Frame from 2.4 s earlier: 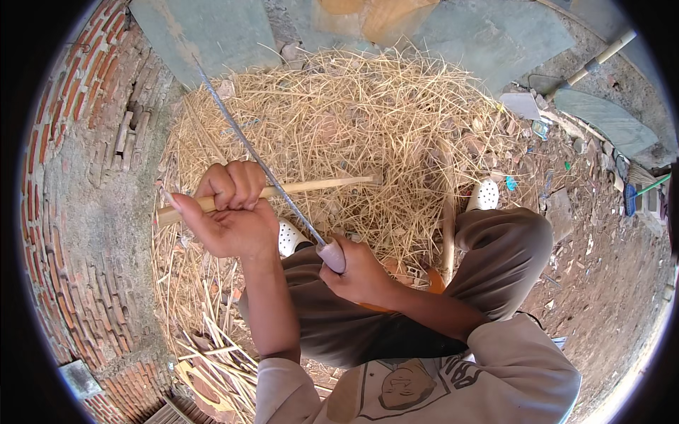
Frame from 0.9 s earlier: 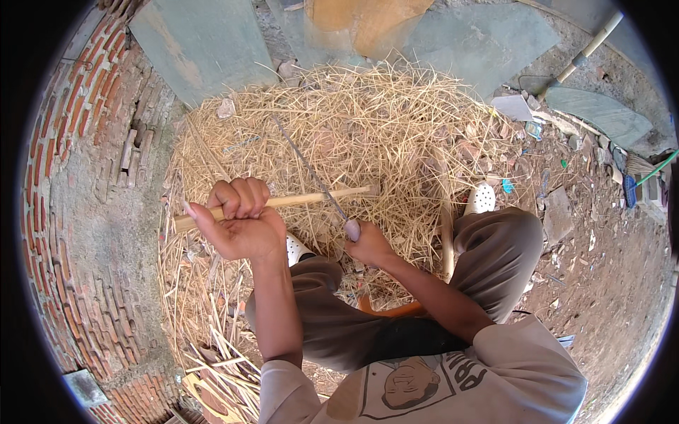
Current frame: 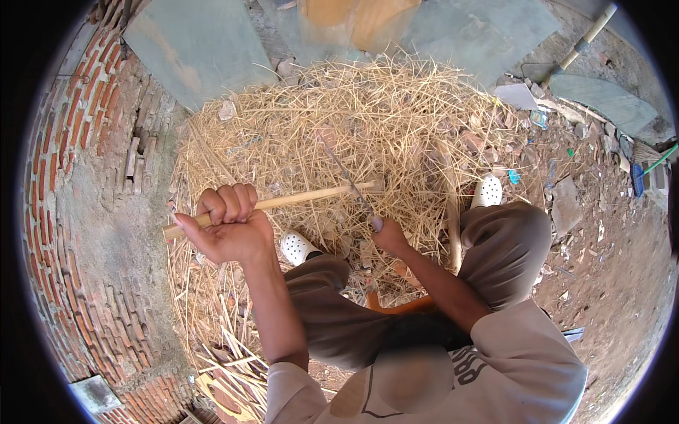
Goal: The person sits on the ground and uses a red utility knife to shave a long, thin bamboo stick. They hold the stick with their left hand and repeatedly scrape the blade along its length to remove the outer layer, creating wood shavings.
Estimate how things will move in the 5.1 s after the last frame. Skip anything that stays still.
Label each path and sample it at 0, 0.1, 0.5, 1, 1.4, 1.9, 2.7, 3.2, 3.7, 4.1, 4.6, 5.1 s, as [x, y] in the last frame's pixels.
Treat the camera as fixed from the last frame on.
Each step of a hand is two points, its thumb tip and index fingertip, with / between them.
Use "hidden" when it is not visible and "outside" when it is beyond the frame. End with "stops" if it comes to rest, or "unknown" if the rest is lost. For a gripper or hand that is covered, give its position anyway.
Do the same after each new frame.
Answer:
long thin bamboo stick: [284, 200] [284, 200] [281, 200] [277, 204] [284, 199] [283, 195] [276, 194] [250, 221] [253, 293] [255, 315] [326, 302] [303, 344]
long steel machete: [350, 182] [339, 184] [378, 194] [259, 189] [308, 183] [341, 181] [335, 180] [385, 181] [596, 203] [528, 327] [521, 326] [527, 323]
right hand: [370, 231]/[376, 226] [363, 235]/[367, 227] [390, 231]/[395, 226] [315, 276]/[318, 262] [336, 253]/[339, 241] [355, 237]/[358, 227] [361, 238]/[364, 232] [395, 229]/[400, 223] [563, 272]/[565, 273] [513, 337]/[511, 340] [487, 335]/[498, 335] [462, 294]/[471, 289]

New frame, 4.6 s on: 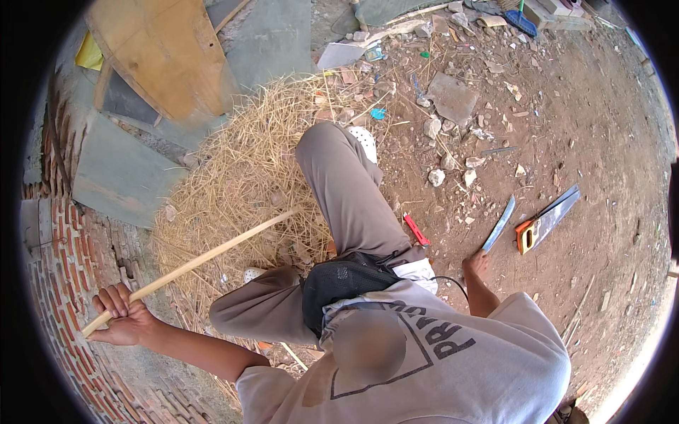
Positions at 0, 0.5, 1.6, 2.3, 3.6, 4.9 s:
long thin bamboo stick: [191, 265] [178, 286] [133, 283] [136, 149] [157, 180] [169, 169]
red utility knife: [416, 230] [415, 227] [229, 238] [178, 172] [196, 207] [214, 215]
left hand: [88, 336]/[104, 310] [87, 359]/[99, 334] [62, 311]/[63, 298] [216, 213]/[235, 205] [203, 225]/[211, 222] [212, 235]/[212, 238]
right hand: [469, 259]/[481, 252] [415, 237]/[423, 229] [234, 266]/[243, 254] [168, 193]/[178, 193] [196, 221]/[195, 204] [211, 232]/[221, 203]

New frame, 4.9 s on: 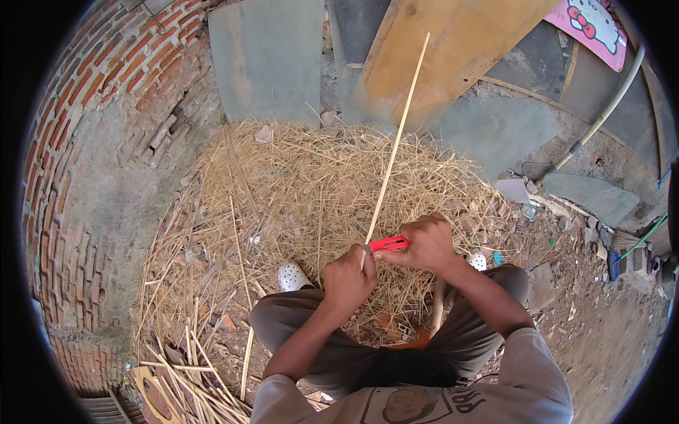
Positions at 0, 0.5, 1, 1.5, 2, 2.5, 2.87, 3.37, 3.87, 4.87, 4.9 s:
long thin bamboo stick: [395, 152] [396, 155] [405, 145] [432, 147] [353, 221] [259, 163] [416, 96] [403, 143] [374, 227] [391, 223] [392, 223]
red utility knife: [392, 244] [393, 229] [396, 234] [443, 192] [421, 211] [419, 215] [419, 211] [415, 228] [407, 242] [415, 256] [414, 258]
left hand: [368, 256]/[363, 256] [370, 243]/[363, 247] [373, 263]/[365, 271] [401, 290]/[394, 303] [363, 262]/[343, 223] [369, 299]/[338, 288] [399, 266]/[408, 264] [384, 307]/[391, 306] [379, 330]/[388, 322] [393, 330]/[390, 314] [393, 330]/[389, 314]
right hand: [379, 257]/[410, 243] [380, 241]/[414, 230] [388, 232]/[418, 229] [416, 199]/[407, 204] [439, 207]/[438, 206] [413, 234]/[423, 233] [400, 241]/[395, 241] [411, 243]/[427, 225] [403, 260]/[414, 243] [409, 272]/[424, 254] [408, 273]/[424, 255]

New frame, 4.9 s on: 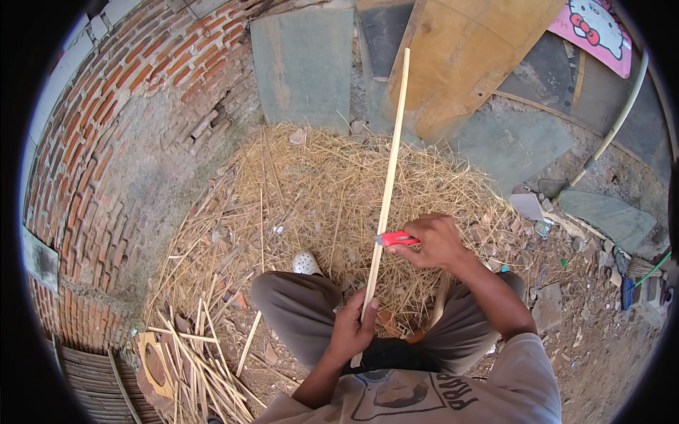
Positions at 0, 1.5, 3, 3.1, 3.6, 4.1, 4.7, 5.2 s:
long thin bamboo stick: [385, 209] [388, 225] [384, 239] [382, 243] [391, 244] [379, 236] [384, 239] [400, 269]
red utility knife: [399, 238] [400, 240] [404, 228] [401, 235] [423, 204] [392, 248] [406, 223] [471, 170]
left hand: [375, 305]/[375, 291] [364, 324]/[363, 307] [351, 333]/[349, 317] [355, 332]/[353, 314] [353, 334]/[353, 317] [344, 325]/[344, 305] [349, 329]/[350, 313] [334, 371]/[335, 360]
right hand: [391, 250]/[410, 238] [386, 246]/[415, 240] [386, 244]/[412, 237] [387, 245]/[415, 242] [404, 218]/[430, 225] [379, 255]/[407, 250] [392, 230]/[418, 231] [461, 164]/[475, 184]

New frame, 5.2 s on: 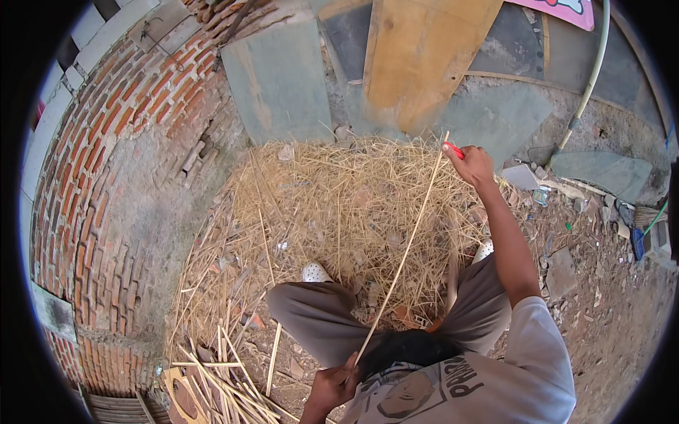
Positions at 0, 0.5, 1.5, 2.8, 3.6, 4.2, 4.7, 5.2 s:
long thin bamboo stick: [404, 260] [374, 241] [381, 223] [377, 227] [375, 240] [387, 235] [379, 245] [383, 233]
red utility knife: [456, 152] [411, 209] [401, 218] [394, 224] [391, 246] [406, 214] [396, 239] [398, 232]
left hand: [357, 370]/[356, 359] [363, 337]/[365, 326] [373, 315]/[371, 300] [367, 320]/[366, 302] [359, 343]/[357, 327] [368, 341]/[367, 324] [355, 355]/[356, 341] [366, 327]/[364, 309]
right hand: [444, 148]/[463, 164] [396, 219]/[420, 215] [388, 233]/[413, 219] [383, 235]/[410, 225] [380, 251]/[407, 240] [392, 224]/[419, 221] [384, 248]/[412, 240] [387, 240]/[414, 234]

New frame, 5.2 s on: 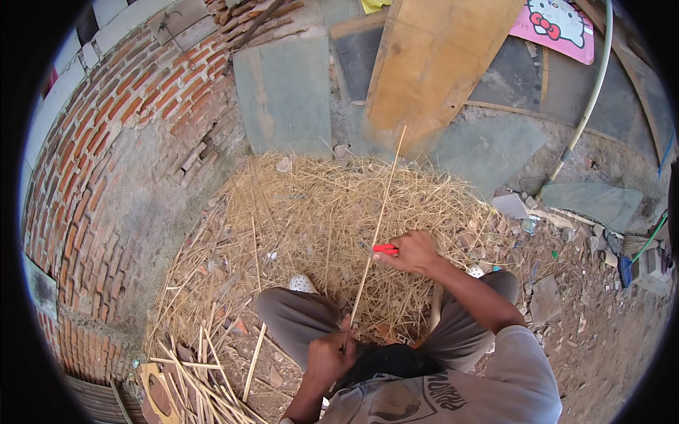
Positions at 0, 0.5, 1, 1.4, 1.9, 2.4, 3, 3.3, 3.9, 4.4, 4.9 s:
long thin bamboo stick: [373, 249] [371, 259] [371, 260] [374, 264] [379, 276] [358, 271] [378, 232] [379, 230] [381, 231] [384, 232] [386, 240]
red utility knife: [387, 249] [394, 237] [405, 218] [420, 202] [437, 187] [445, 186] [394, 237] [395, 238] [394, 239] [402, 224] [414, 208]
left hand: [350, 337]/[349, 319] [336, 354]/[337, 336] [332, 363]/[334, 347] [319, 378]/[323, 366] [314, 389]/[316, 379] [318, 386]/[320, 376] [366, 320]/[367, 306] [362, 324]/[360, 310] [357, 331]/[356, 319] [345, 335]/[345, 317] [341, 339]/[346, 332]
right hand: [377, 255]/[402, 252] [380, 242]/[405, 245] [390, 226]/[416, 229] [407, 205]/[430, 211] [424, 188]/[444, 197] [434, 183]/[454, 198] [384, 249]/[409, 241] [382, 249]/[409, 236] [382, 249]/[407, 240] [386, 236]/[412, 238] [397, 218]/[423, 223]

